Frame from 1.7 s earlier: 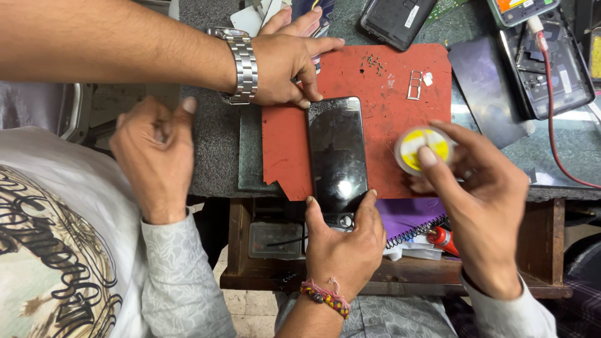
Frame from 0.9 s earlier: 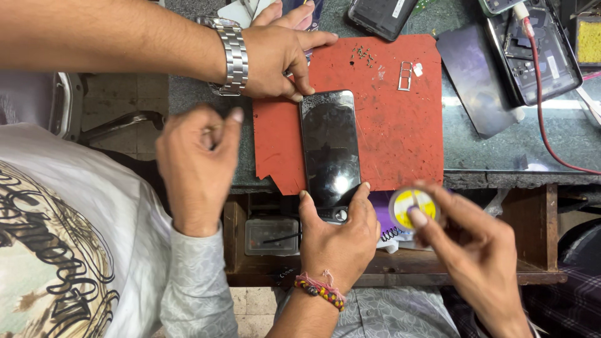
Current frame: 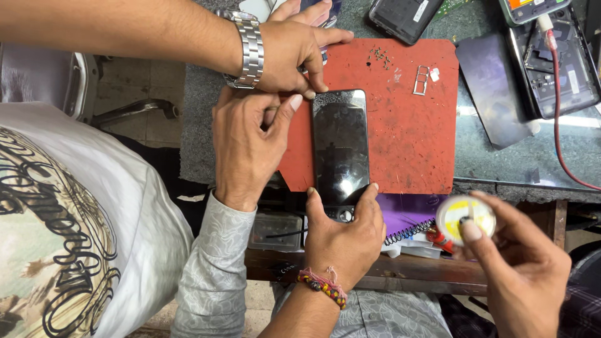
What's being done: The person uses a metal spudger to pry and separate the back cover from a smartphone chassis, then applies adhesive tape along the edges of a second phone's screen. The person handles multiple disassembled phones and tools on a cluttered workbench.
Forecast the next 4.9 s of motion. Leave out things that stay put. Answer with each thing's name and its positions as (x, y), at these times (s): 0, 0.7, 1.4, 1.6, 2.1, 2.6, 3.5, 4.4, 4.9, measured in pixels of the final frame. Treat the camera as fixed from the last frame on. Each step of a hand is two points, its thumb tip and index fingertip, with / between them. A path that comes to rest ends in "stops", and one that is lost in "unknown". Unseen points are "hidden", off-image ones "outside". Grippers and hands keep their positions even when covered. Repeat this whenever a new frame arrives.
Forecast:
round cutting-wire spool with yellow label: (466, 221) (402, 130) (427, 248) (424, 265) (431, 281) (579, 195) hidden hidden hidden
left hand: (327, 231)/(369, 186) (324, 226)/(361, 182) (330, 228)/(366, 183) (329, 230)/(366, 185) (328, 230)/(365, 186) (329, 226)/(366, 180) (308, 111)/(288, 130) (309, 109)/(291, 130) (303, 106)/(281, 127)
right hand: (467, 228)/(477, 198) (407, 139)/(413, 109) (429, 261)/(432, 222) (429, 282)/(432, 242) (441, 295)/(442, 258) (518, 227)/(542, 194) (313, 196)/(375, 189) (316, 194)/(379, 189) (316, 194)/(380, 187)

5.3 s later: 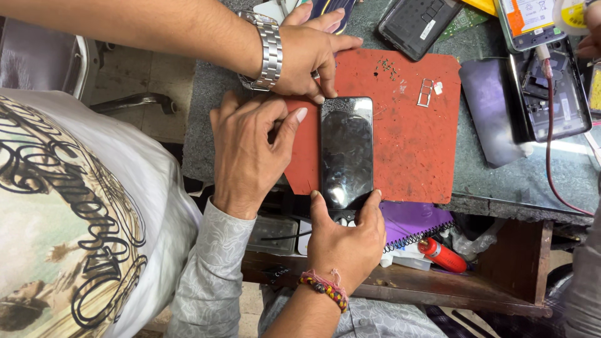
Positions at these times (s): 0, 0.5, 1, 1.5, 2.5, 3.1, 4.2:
round cutting-wire spool with yellow label: (580, 11) (577, 40) (514, 78) (510, 101) (507, 96) (506, 97) (501, 90)
left hand: (305, 111)/(281, 129) (269, 125)/(246, 148) (224, 143)/(209, 166) (147, 112)/(156, 94) (215, 100)/(244, 87) (235, 128)/(229, 133) (292, 122)/(253, 141)
right hand: (320, 199)/(379, 196) (547, 99)/(575, 64) (515, 93)/(533, 56) (509, 110)/(531, 68) (508, 103)/(528, 70) (509, 104)/(527, 69) (500, 101)/(522, 58)

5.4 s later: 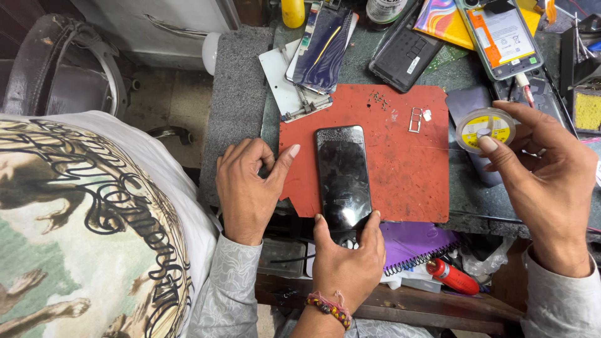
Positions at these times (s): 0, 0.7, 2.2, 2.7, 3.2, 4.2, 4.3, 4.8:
round cutting-wire spool with yellow label: (485, 132) (483, 138) (483, 152) (482, 153) (481, 152) (477, 155) (476, 156) (470, 149)
right hand: (485, 142)/(499, 105) (480, 148)/(495, 110) (485, 162)/(491, 128) (484, 161)/(489, 128) (484, 161)/(488, 129) (479, 165)/(485, 131) (478, 165)/(483, 131) (470, 158)/(476, 125)

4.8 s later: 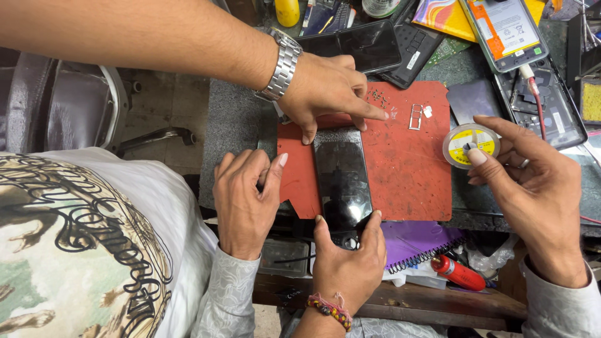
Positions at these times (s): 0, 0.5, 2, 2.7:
round cutting-wire spool with yellow label: (471, 146) (422, 143) (426, 248) (490, 165)
left hand: (284, 157)/(263, 182) (244, 159)/(225, 189) (308, 153)/(282, 174) (295, 152)/(271, 174)
right hand: (472, 156)/(478, 122) (424, 154)/(428, 119) (428, 262)/(434, 227) (489, 176)/(502, 143)

